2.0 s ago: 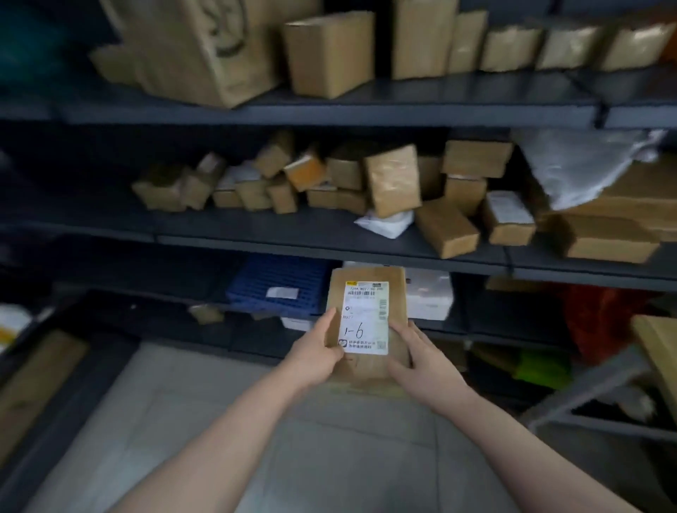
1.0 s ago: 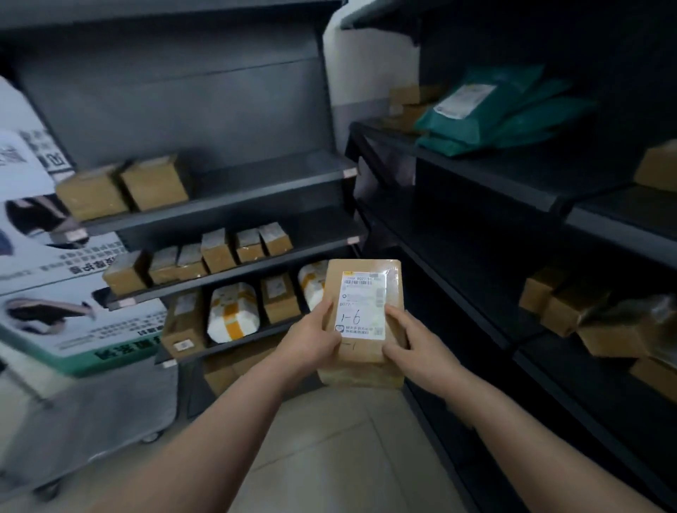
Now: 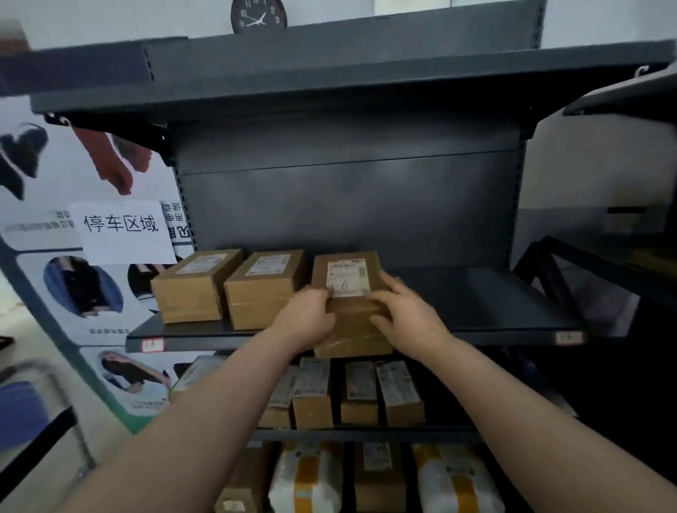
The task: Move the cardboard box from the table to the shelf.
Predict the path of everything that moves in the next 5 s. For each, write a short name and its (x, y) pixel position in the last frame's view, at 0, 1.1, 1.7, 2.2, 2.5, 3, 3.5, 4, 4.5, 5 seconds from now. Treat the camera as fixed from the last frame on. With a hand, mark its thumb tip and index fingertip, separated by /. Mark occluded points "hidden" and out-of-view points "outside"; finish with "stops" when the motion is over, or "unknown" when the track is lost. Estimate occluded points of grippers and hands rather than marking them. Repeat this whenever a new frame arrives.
cardboard box marked 1-6: (349, 300) (342, 279) (343, 320) stops
left hand: (338, 310)/(332, 286) (362, 305)/(374, 265) outside unknown
right hand: (370, 312)/(365, 285) (416, 332)/(420, 295) outside unknown

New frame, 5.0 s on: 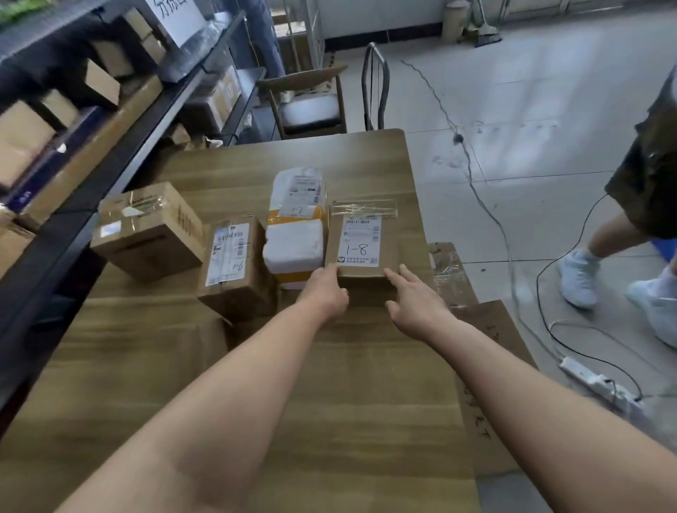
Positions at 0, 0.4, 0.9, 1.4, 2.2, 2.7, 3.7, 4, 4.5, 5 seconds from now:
cardboard box marked 1-8: (363, 248) (366, 302) (359, 351) (361, 376) outside hidden hidden hidden hidden hidden
left hand: (343, 286)/(336, 261) (338, 349)/(338, 328) (346, 395)/(323, 341) (345, 426)/(320, 369) outside unknown
right hand: (388, 299)/(386, 265) (399, 361)/(394, 334) (378, 386)/(382, 336) (385, 412)/(384, 361) outside unknown

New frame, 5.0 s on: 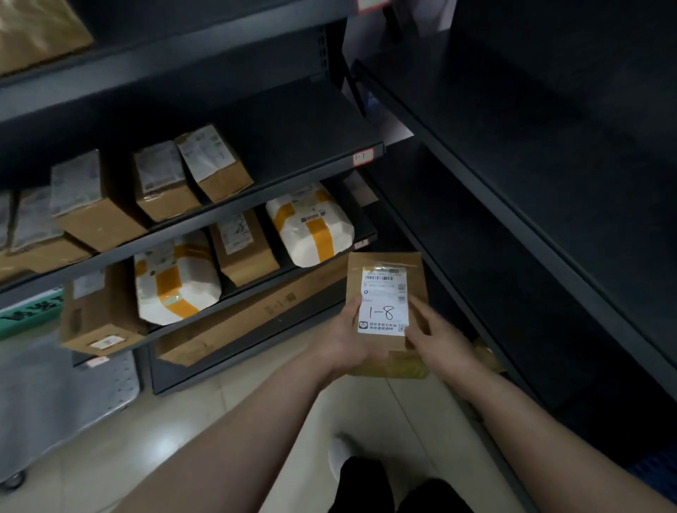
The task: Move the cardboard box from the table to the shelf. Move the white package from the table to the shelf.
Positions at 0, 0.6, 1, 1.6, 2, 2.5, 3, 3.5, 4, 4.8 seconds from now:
cardboard box marked 1-8: (387, 311) (386, 248) (383, 232) (340, 224) (332, 209) (335, 211) (335, 211) (335, 211) (335, 211) hidden
left hand: (384, 354)/(365, 292) (385, 272)/(371, 230) (382, 248)/(371, 217) (330, 245)/(325, 222) (325, 231)/(324, 210) (327, 266)/(330, 240) (334, 327)/(340, 311) (392, 509)/(389, 462) outside unknown
right hand: (404, 322)/(404, 288) (399, 254)/(401, 231) (395, 236)/(395, 214) (355, 242)/(350, 218) (359, 226)/(347, 198) (366, 255)/(355, 227) (378, 337)/(370, 309) outside/(444, 482) outside unknown

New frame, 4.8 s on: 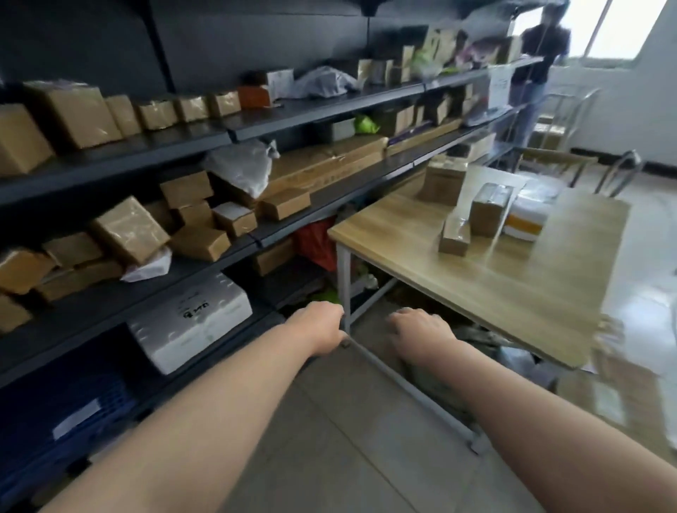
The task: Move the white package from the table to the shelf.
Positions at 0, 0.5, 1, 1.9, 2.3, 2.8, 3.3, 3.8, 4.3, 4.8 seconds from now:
white package with orange tape: (531, 209) (531, 209) (531, 209) (531, 209) (531, 209) (533, 206) (544, 221) (545, 239) (540, 269) (544, 293)
left hand: (348, 331)/(341, 315) (460, 285)/(455, 273) (478, 228)/(476, 221) (549, 216)/(547, 207) (542, 207)/(539, 201) (526, 206)/(528, 205) (541, 208)/(533, 201) (541, 226)/(542, 216) (544, 263)/(538, 249) (545, 296)/(538, 276)
right hand: (389, 334)/(386, 322) (499, 302)/(496, 292) (511, 247)/(515, 242) (591, 240)/(592, 237) (576, 227)/(576, 224) (552, 216)/(552, 209) (559, 216)/(564, 218) (555, 236)/(568, 228) (566, 273)/(570, 259) (577, 303)/(577, 282)

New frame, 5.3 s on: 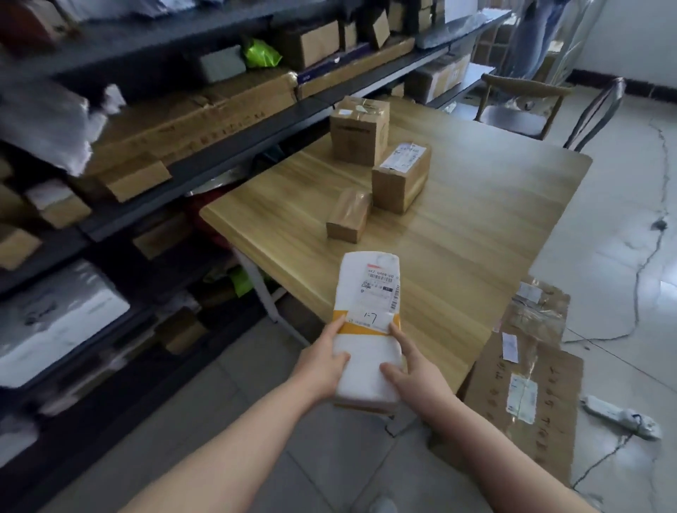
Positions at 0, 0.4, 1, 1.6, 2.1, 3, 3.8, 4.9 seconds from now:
white package with orange tape: (367, 329) (96, 418) hidden hidden hidden hidden hidden hidden
left hand: (344, 349)/(343, 311) (96, 457)/(84, 406) unknown
right hand: (383, 363)/(387, 318) (143, 441)/(137, 385) outside unknown

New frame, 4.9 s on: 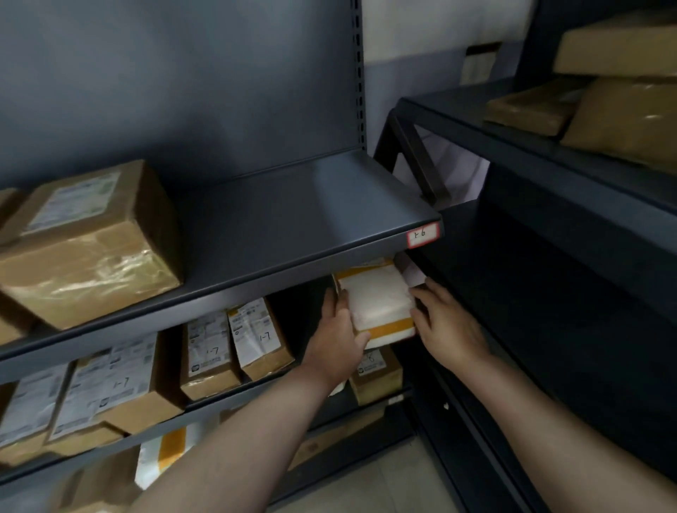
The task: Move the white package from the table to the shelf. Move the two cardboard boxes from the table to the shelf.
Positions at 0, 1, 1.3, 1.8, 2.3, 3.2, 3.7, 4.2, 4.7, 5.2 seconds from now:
white package with orange tape: (376, 301) (319, 379) (319, 379) hidden hidden hidden hidden hidden hidden hidden
left hand: (370, 329)/(345, 284) outside unknown
right hand: (414, 305)/(411, 287) outside unknown

